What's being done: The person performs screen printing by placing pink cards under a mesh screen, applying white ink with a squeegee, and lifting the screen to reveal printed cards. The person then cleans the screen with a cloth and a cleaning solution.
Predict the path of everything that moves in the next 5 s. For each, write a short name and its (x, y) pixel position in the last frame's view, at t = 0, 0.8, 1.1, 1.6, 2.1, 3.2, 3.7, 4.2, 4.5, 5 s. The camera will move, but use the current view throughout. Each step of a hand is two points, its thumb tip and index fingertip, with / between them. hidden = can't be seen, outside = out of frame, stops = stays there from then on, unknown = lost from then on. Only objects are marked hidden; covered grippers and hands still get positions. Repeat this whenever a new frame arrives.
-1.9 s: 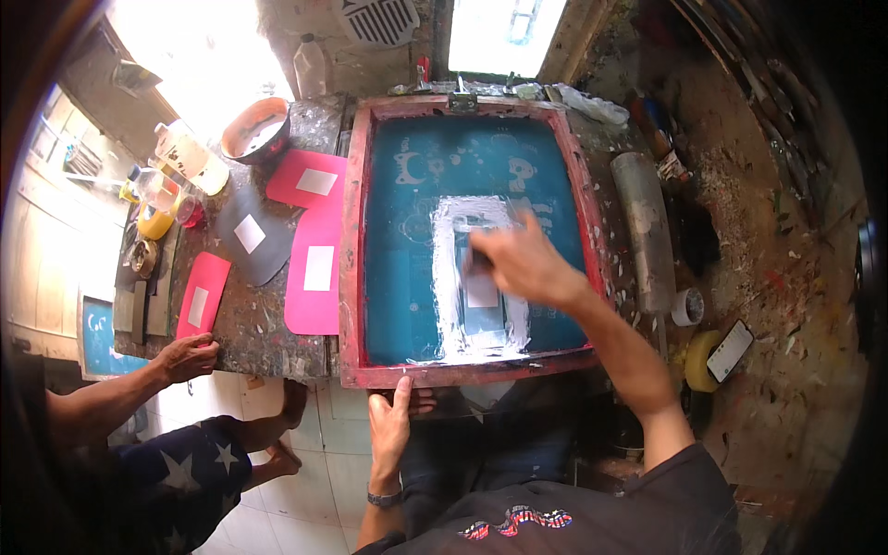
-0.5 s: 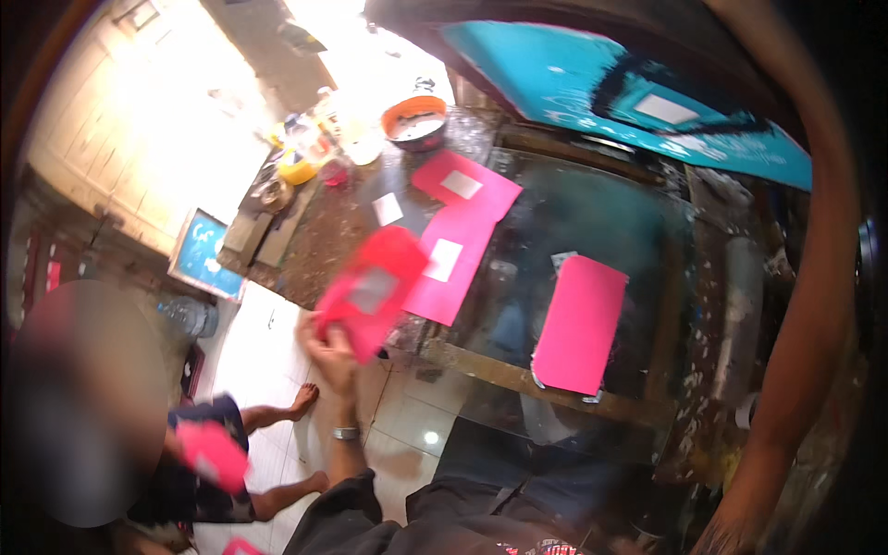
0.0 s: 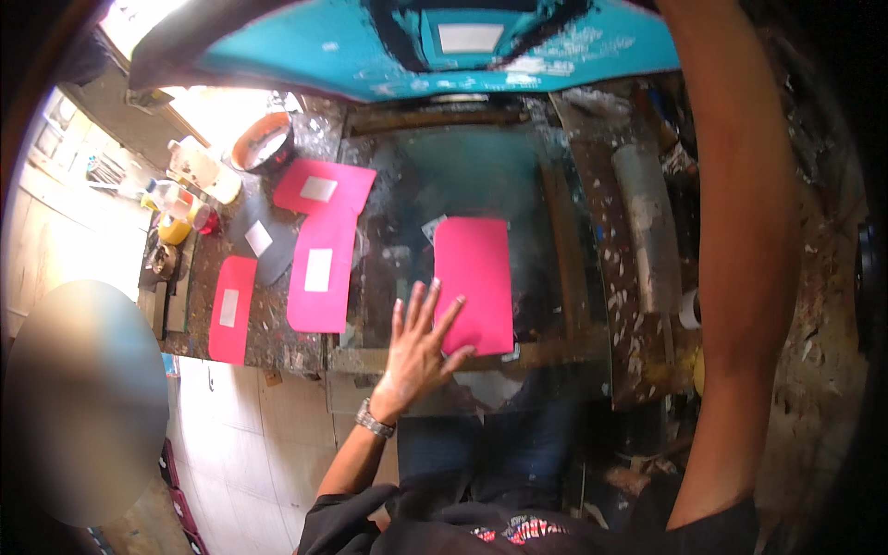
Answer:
red-framed blue mesh printing screen: (437, 35) (473, 224) (466, 236) (468, 236) (466, 238) (401, 57) (445, 19) (447, 43) (461, 140) (466, 239)
small dark squeegee: hidden (470, 309) (468, 327) (471, 338) (474, 311) outside outside (473, 7) (463, 31) (463, 337)
pink card: (473, 284) hidden hidden hidden hidden (463, 303) (241, 332) (247, 338) stops
left hand: (459, 346)/(448, 298) (382, 359)/(365, 342) (402, 378)/(381, 370) (402, 378)/(397, 376) (403, 376)/(407, 378) (455, 349)/(425, 333) (251, 363)/(223, 361) (475, 356)/(471, 313) (464, 348)/(421, 288) (409, 376)/(392, 367)
right hand: outside (461, 309)/(480, 288) (479, 318)/(476, 306) (485, 338)/(479, 332) (492, 318)/(480, 307) outside outside outside (387, 85)/(463, 14) (481, 329)/(464, 325)

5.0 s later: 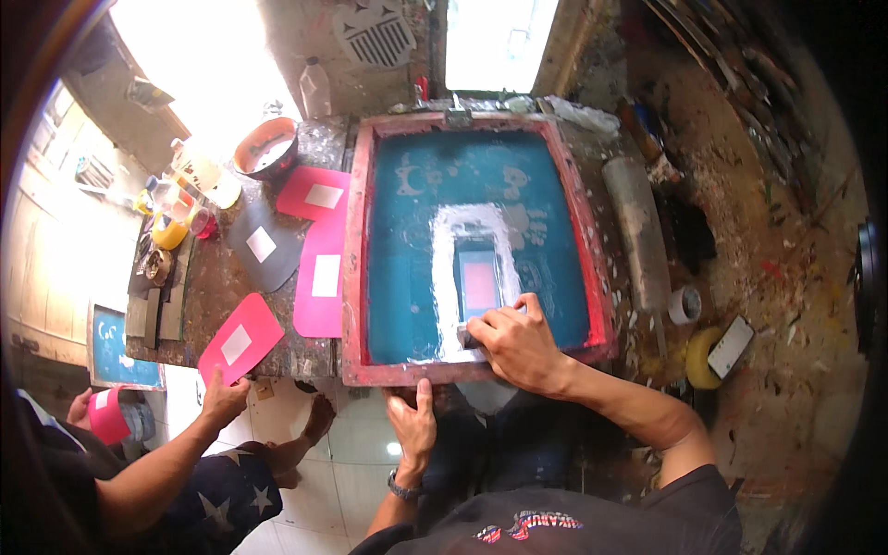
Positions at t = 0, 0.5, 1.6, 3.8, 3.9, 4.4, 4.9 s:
red-framed blue mesh printing screen: (473, 243) (467, 239) (471, 245) hidden (465, 34) (476, 47) (488, 61)
small dark squeegee: (473, 336) (481, 309) (469, 231) hidden hidden hidden hidden
pink card: hidden hidden hidden (311, 273) (299, 274) (220, 328) (222, 328)
left hand: (419, 378)/(400, 370) (427, 381)/(432, 387) (422, 377)/(420, 388) (284, 312)/(272, 301) (260, 300)/(254, 291) (270, 317)/(226, 305) (473, 357)/(469, 315)
right hand: (490, 328)/(474, 324) (488, 303)/(493, 288) (480, 231)/(478, 222) unknown

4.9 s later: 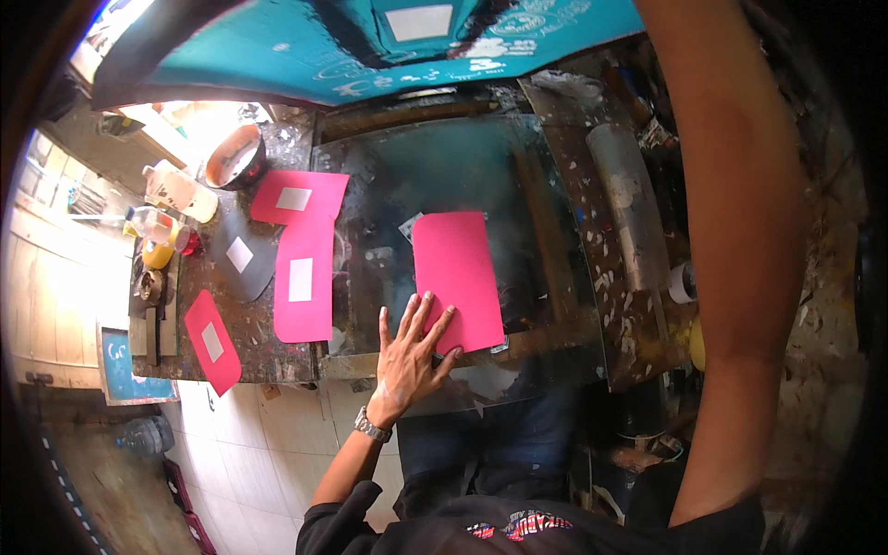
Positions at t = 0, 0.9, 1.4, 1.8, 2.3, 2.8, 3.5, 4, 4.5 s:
red-framed blue mesh printing screen: (395, 39) (439, 231) (444, 231) (443, 232) (417, 213) (378, 31) (423, 18) (425, 21) (389, 23)
small dark squeegee: hidden (459, 312) (460, 316) (459, 314) (442, 297) outside hidden hidden hidden
pink card: (458, 280) hidden hidden hidden hidden (414, 317) (408, 349) (230, 335) (230, 335)
left hand: (456, 351)/(448, 308) (400, 381)/(385, 378) (398, 382)/(397, 384) (399, 382)/(399, 384) (354, 368)/(317, 346) (405, 365)/(370, 362) (346, 373)/(338, 356) (338, 357)/(299, 333) (466, 351)/(455, 306)
right hand: outside (482, 305)/(467, 297) (480, 322)/(468, 314) (480, 316)/(467, 305) (420, 301)/(464, 273) outside outside outside unknown

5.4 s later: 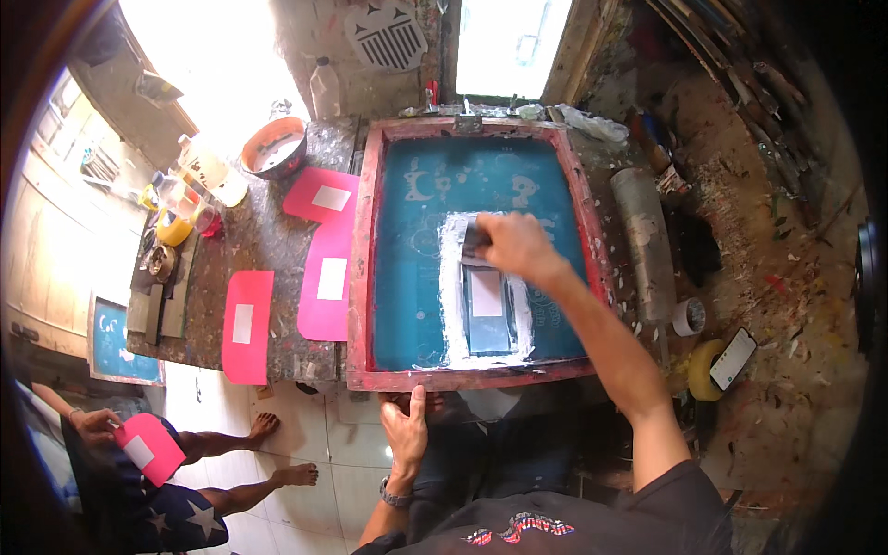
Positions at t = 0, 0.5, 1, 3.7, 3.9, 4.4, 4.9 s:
red-framed blue mesh printing screen: (479, 250) (474, 246) (478, 250) (497, 55) (511, 124) (483, 253) (477, 249)
small dark squeegee: (476, 243) (480, 249) (481, 250) hidden (514, 18) (484, 340) (494, 338)
left hand: (419, 385)/(404, 380) (421, 385)/(427, 394) (420, 384)/(427, 393) (483, 361)/(479, 315) (468, 347)/(434, 292) (422, 383)/(405, 378) (426, 385)/(431, 396)
right hand: (486, 253)/(480, 246) (496, 242)/(484, 231) (502, 258)/(493, 249) outside (479, 55)/(540, 55) (500, 329)/(490, 318) (508, 346)/(502, 333)

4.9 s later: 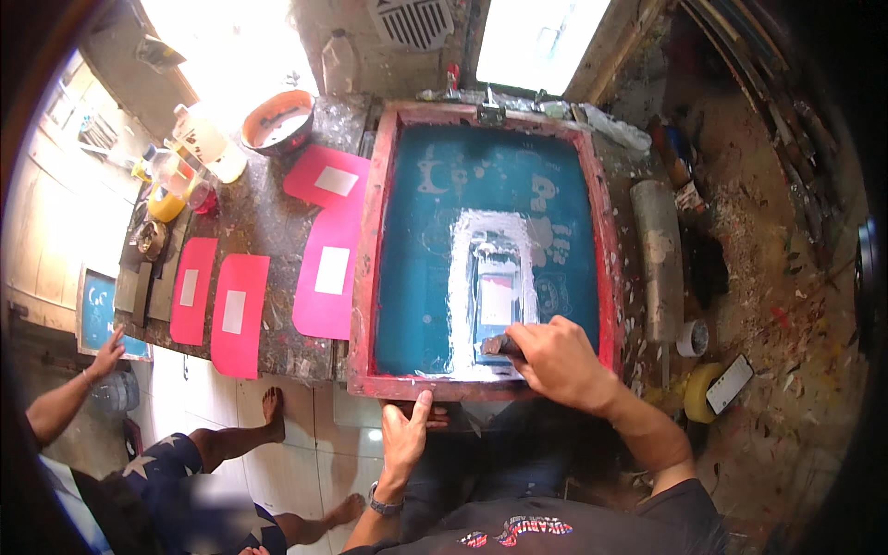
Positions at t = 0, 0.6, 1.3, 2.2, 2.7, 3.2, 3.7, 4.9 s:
red-framed blue mesh printing screen: (490, 250) (489, 249) (490, 254) (520, 65) (537, 62) (552, 60) (510, 259) (489, 251)
small dark squeegee: (501, 345) (496, 361) (492, 258) outside (618, 112) (557, 242) (510, 324) (495, 365)
pink card: hidden hidden hidden (444, 321) (244, 300) (229, 286) stops
left hand: (426, 390)/(429, 399) (425, 388)/(422, 393) (422, 389)/(420, 401) (426, 368)/(398, 360) (225, 343)/(209, 332) (489, 368)/(484, 320) (405, 377)/(394, 360) (418, 389)/(419, 395)
right hand: (515, 355)/(510, 342) (514, 343)/(501, 336) (507, 271)/(502, 259) outside unknown

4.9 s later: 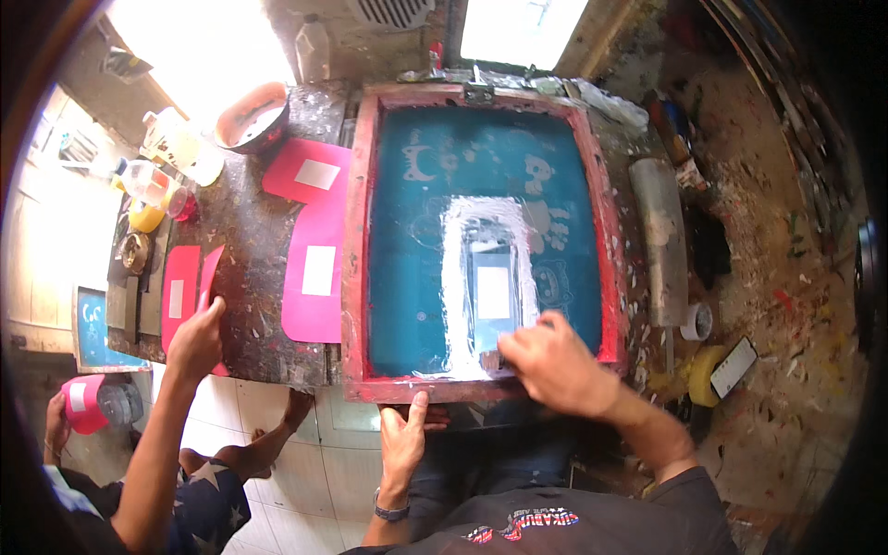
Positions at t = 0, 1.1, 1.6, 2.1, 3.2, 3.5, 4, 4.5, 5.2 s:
red-framed blue mesh printing screen: (483, 239) (507, 251) (500, 26) hidden (493, 247) (485, 245) (483, 240) stops
small dark squeegee: (495, 361) (510, 359) hidden hidden (505, 333) (492, 338) (489, 280) (468, 195) (494, 357)
pink card: hidden hidden (445, 311) (236, 305) stops
left hand: (416, 389)/(418, 392) (412, 396)/(396, 384) (418, 369)/(394, 363) (194, 353)/(180, 346) (420, 386)/(408, 383) (422, 388)/(415, 394) (424, 389)/(424, 394) (423, 391)/(427, 396) (422, 389)/(431, 398)
right hand: (521, 354)/(503, 342) (515, 355)/(522, 333) unknown

